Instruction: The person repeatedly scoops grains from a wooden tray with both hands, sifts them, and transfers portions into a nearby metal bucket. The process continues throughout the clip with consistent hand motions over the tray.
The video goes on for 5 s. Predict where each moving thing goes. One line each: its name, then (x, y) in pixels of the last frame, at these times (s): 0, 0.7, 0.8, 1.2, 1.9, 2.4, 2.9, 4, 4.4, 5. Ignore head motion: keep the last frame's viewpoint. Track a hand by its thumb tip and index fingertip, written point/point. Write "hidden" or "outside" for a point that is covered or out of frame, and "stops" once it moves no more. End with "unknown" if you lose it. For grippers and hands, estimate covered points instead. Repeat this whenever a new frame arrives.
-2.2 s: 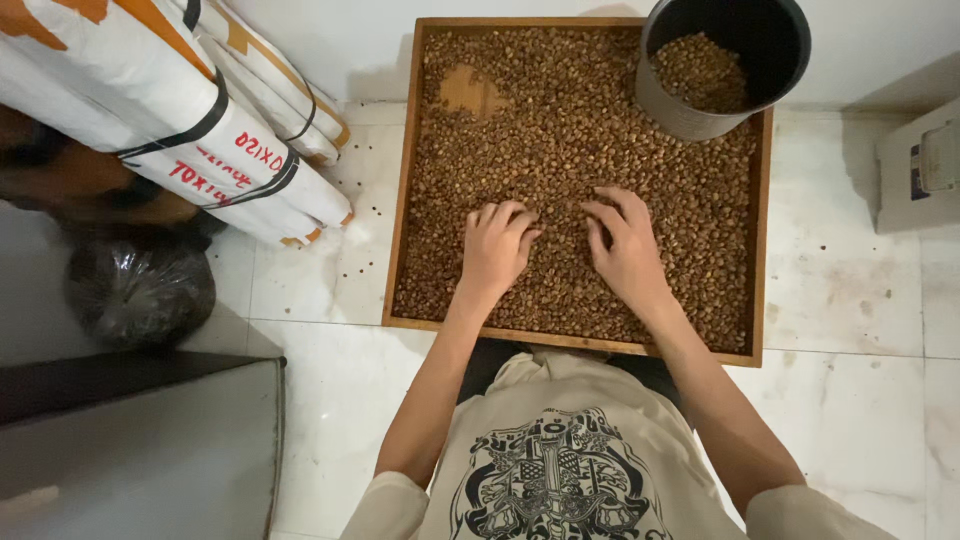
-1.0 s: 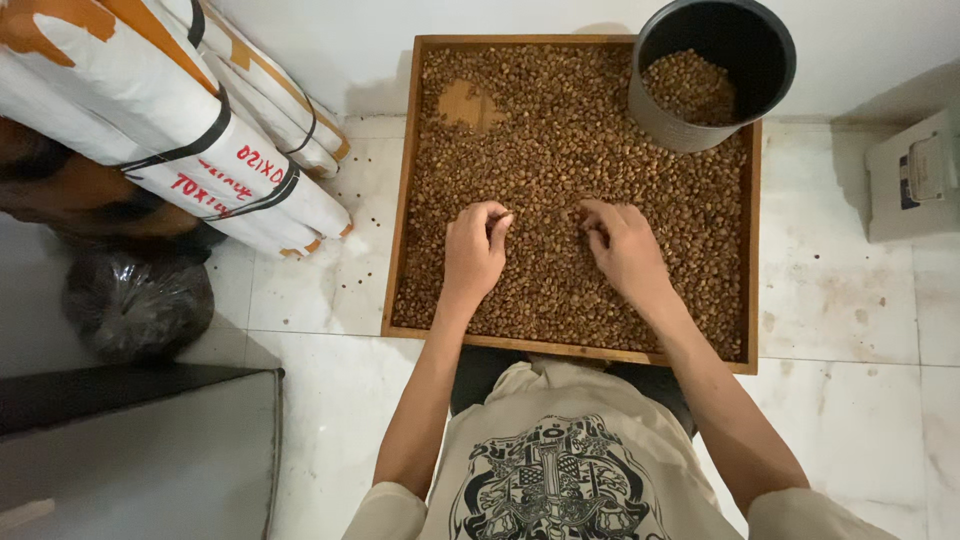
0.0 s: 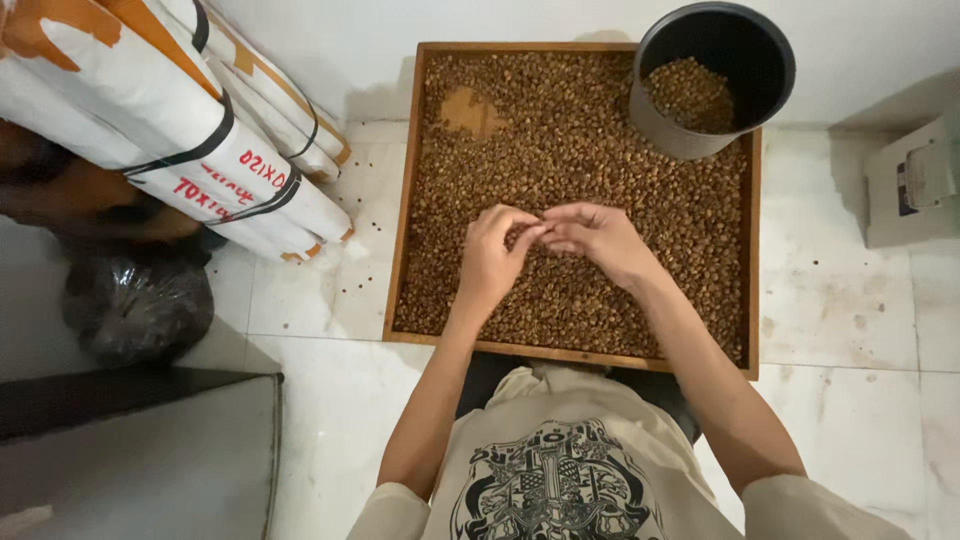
left hand: (540, 225)/(535, 222) (533, 228)/(523, 218) (514, 216)/(510, 210) (521, 204)/(514, 182) (470, 207)/(473, 180) (468, 222)/(478, 189) (468, 225)/(483, 194) (458, 212)/(460, 193) (516, 215)/(519, 188) (493, 235)/(488, 219)
right hand: (559, 230)/(545, 215) (714, 113)/(708, 69) (768, 84)/(767, 40) (684, 199)/(681, 178) (494, 227)/(498, 190) (573, 212)/(577, 187) (572, 228)/(555, 216) (513, 236)/(498, 223) (573, 241)/(553, 234) (737, 128)/(718, 120)

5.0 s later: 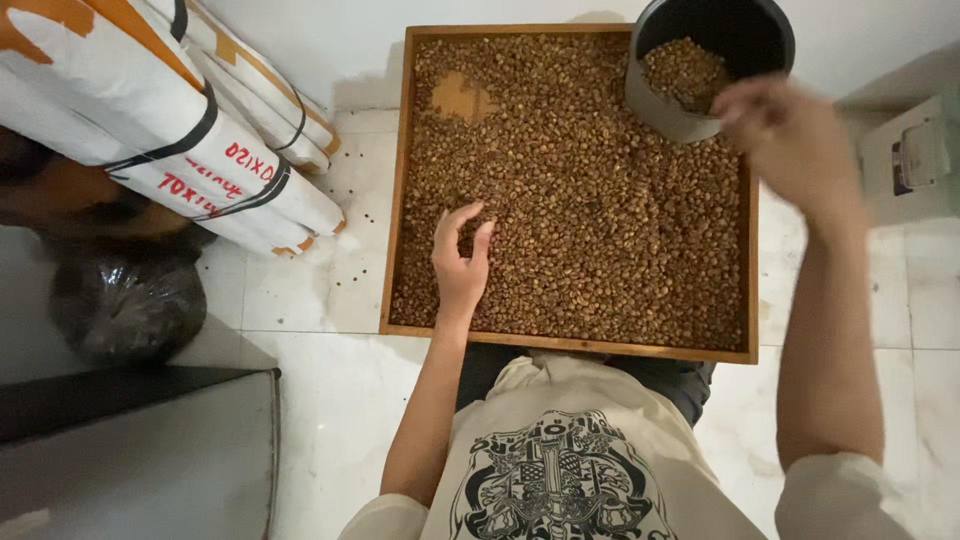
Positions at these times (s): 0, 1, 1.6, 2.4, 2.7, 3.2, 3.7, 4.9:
left hand: (488, 226)/(483, 210) (473, 221)/(471, 204) (468, 225)/(469, 208) (507, 207)/(509, 187) (518, 208)/(517, 191) (551, 231)/(537, 199) (479, 175)/(468, 158) (467, 217)/(473, 172)
right hand: (738, 110)/(719, 103) (601, 198)/(588, 181) (595, 184)/(582, 164) (606, 199)/(594, 180) (582, 204)/(574, 189) (599, 220)/(591, 202) (737, 129)/(724, 120) (557, 197)/(558, 166)

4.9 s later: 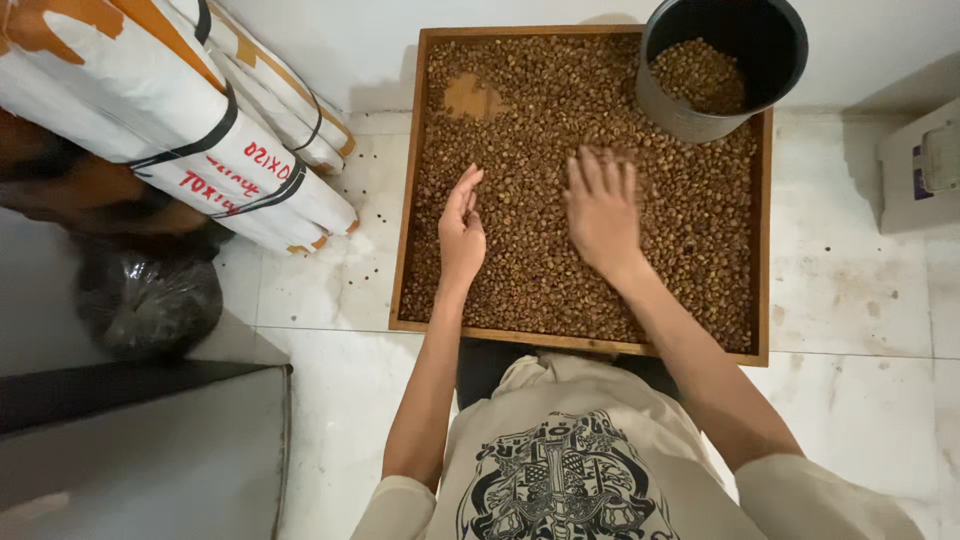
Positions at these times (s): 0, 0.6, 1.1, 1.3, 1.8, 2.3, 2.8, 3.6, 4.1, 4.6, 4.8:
left hand: (477, 214)/(483, 171) (495, 207)/(496, 167) (505, 199)/(502, 169) (551, 199)/(553, 167) (498, 192)/(498, 174) (528, 176)/(535, 159) (491, 175)/(501, 153) (471, 195)/(485, 168) (472, 195)/(484, 172) (483, 193)/(499, 170) (483, 195)/(500, 173)
right hand: (566, 196)/(567, 165) (566, 181)/(554, 168) (587, 186)/(583, 173) (574, 208)/(568, 198) (697, 122)/(675, 96) (718, 176)/(708, 162) (574, 190)/(579, 160) (579, 135)/(570, 118) (533, 214)/(525, 184) (610, 193)/(602, 177) (594, 209)/(576, 191)

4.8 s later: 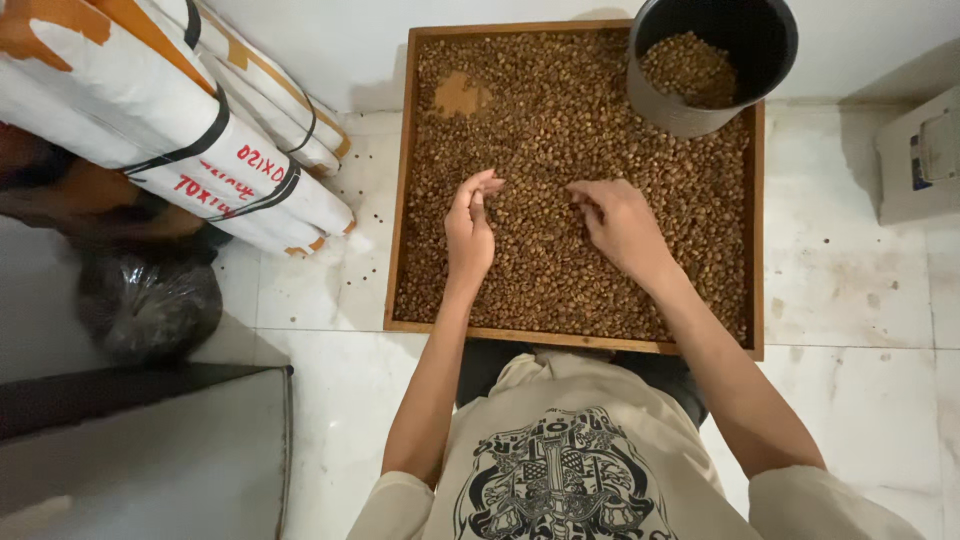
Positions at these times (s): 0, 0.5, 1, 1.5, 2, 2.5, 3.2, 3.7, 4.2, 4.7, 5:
left hand: (474, 195)/(491, 173) (476, 198)/(493, 178) (563, 223)/(567, 174) (543, 234)/(545, 173) (536, 251)/(547, 222) (513, 213)/(524, 200) (516, 214)/(518, 190) (525, 228)/(521, 206) (585, 246)/(583, 204) (540, 246)/(539, 228) (537, 271)/(540, 260)
right hand: (586, 207)/(567, 189) (579, 220)/(567, 200) (567, 221)/(559, 208) (558, 235)/(548, 227) (758, 46)/(736, 23) (625, 226)/(629, 182) (622, 235)/(609, 214) (569, 229)/(561, 217) (586, 244)/(580, 232) (570, 242)/(561, 233) (578, 249)/(568, 241)

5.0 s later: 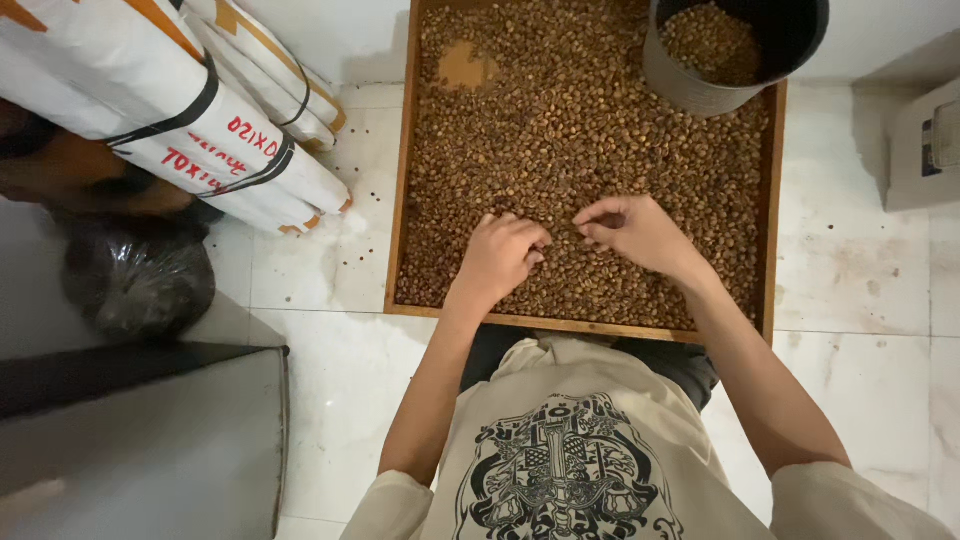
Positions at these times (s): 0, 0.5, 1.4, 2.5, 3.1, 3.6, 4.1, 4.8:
left hand: (542, 255)/(546, 244) (580, 246)/(579, 211) (577, 183)/(591, 151) (499, 186)/(515, 158) (497, 197)/(509, 176) (522, 227)/(538, 214) (549, 217)/(554, 202) (516, 182)/(509, 167)
right hand: (587, 234)/(576, 225) (587, 239)/(577, 233) (694, 186)/(706, 158) (585, 179)/(572, 150) (551, 229)/(534, 200) (592, 210)/(577, 181) (586, 214)/(570, 202) (764, 61)/(750, 60)

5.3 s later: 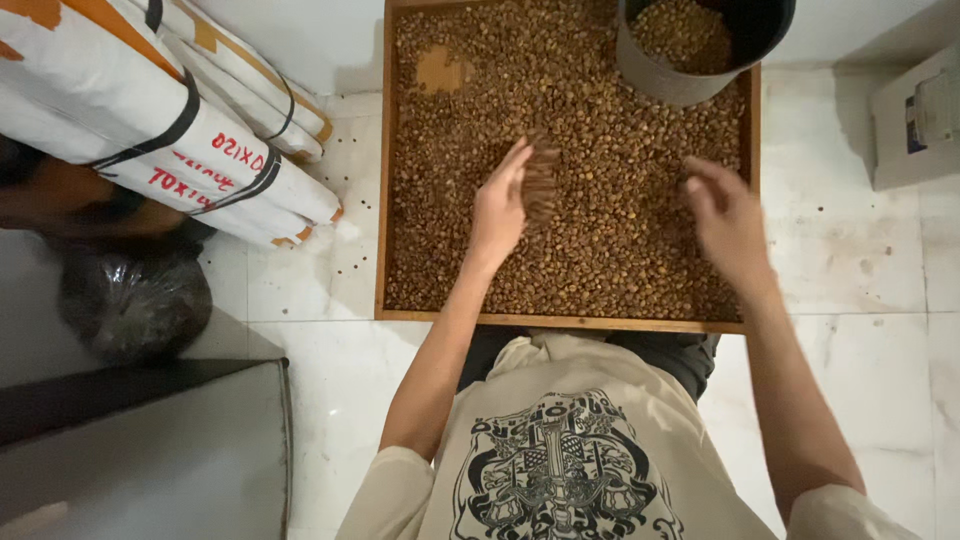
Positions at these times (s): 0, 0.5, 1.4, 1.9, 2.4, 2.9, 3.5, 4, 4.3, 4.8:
left hand: (522, 179)/(531, 146) (462, 166)/(470, 134) (479, 183)/(481, 157) (465, 193)/(463, 171) (487, 218)/(493, 199) (500, 206)/(506, 187) (535, 204)/(555, 173) (463, 205)/(466, 187) (456, 202)/(457, 185) (451, 200)/(453, 184)
right hand: (692, 182)/(685, 158) (513, 274)/(487, 248) (570, 186)/(567, 173) (525, 206)/(514, 185) (577, 197)/(560, 180) (575, 203)/(561, 191) (573, 208)/(542, 210) (733, 79)/(727, 58) (776, 76)/(752, 56) (583, 191)/(584, 150)

